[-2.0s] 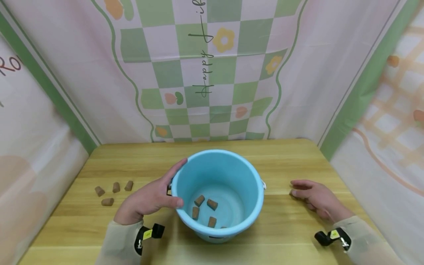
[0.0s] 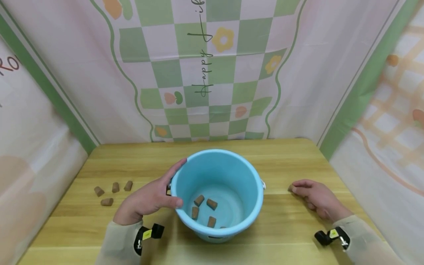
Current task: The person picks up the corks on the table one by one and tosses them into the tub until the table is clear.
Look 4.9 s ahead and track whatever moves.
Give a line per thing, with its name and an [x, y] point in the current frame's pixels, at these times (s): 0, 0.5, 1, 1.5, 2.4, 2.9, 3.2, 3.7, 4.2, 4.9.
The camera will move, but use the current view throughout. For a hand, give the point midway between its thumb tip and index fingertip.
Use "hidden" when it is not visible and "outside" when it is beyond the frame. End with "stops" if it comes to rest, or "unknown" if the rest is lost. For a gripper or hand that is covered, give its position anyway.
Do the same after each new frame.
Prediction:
small brown cork: [291, 188] [294, 186] [297, 175] [294, 167] [281, 161] [268, 167] [262, 168] [255, 173] [251, 178] [249, 186]
right hand: [301, 187] [302, 184] [305, 173] [304, 165] [293, 161] [281, 167] [274, 167] [265, 173] [262, 178] [260, 181]

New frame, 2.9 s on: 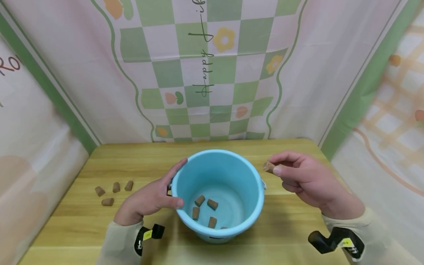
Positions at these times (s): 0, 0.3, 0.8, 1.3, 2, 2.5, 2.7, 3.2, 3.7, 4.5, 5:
small brown cork: [269, 168] [263, 169] [256, 174] [251, 179] [249, 187] [205, 215] stops
right hand: [282, 167] [275, 168] [266, 174] [262, 178] [261, 181] [263, 181] [264, 180] [265, 180] [266, 179] [269, 167] [270, 175]

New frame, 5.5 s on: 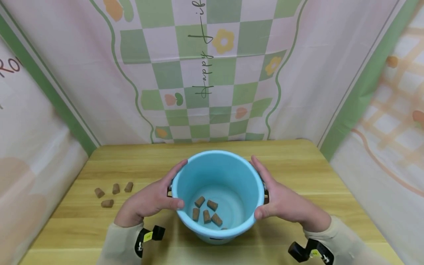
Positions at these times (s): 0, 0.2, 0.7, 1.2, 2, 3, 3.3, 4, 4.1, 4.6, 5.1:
left hand: [194, 179] [194, 180] [195, 179] [195, 179] [194, 179] [192, 181] [186, 178] [152, 160] [150, 160] [155, 165] [145, 167]

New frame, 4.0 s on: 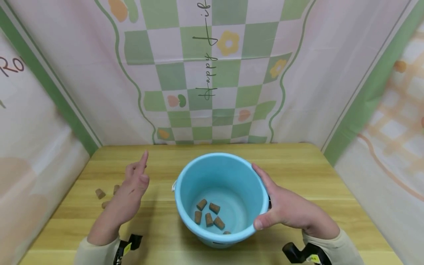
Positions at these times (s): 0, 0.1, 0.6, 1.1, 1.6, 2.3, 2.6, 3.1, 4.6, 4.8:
left hand: [154, 162] [152, 162] [157, 168] [147, 169] [113, 172] unknown

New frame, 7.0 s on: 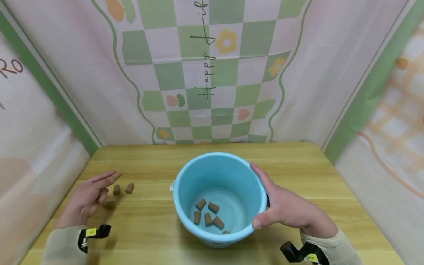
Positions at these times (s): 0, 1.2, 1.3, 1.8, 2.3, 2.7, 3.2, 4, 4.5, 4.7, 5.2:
small brown cork: [116, 176] [142, 167] [144, 167] [157, 168] [171, 168] [177, 166] [184, 166] [214, 208] stops
left hand: [124, 174] [149, 167] [151, 167] [164, 167] [179, 168] [184, 166] [191, 165] [190, 160] [186, 161] [183, 162] [166, 163]

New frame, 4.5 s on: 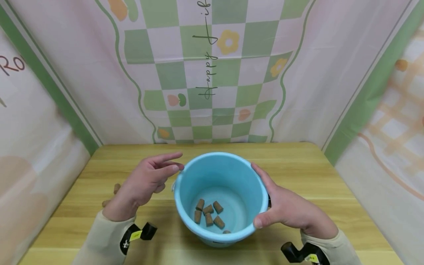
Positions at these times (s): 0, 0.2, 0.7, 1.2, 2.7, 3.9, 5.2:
small brown cork: [107, 203] [107, 203] [107, 203] [107, 203] [107, 203] [110, 207] [121, 202]
left hand: [188, 161] [185, 162] [167, 162] [136, 167] [118, 191] [118, 200] [128, 201]

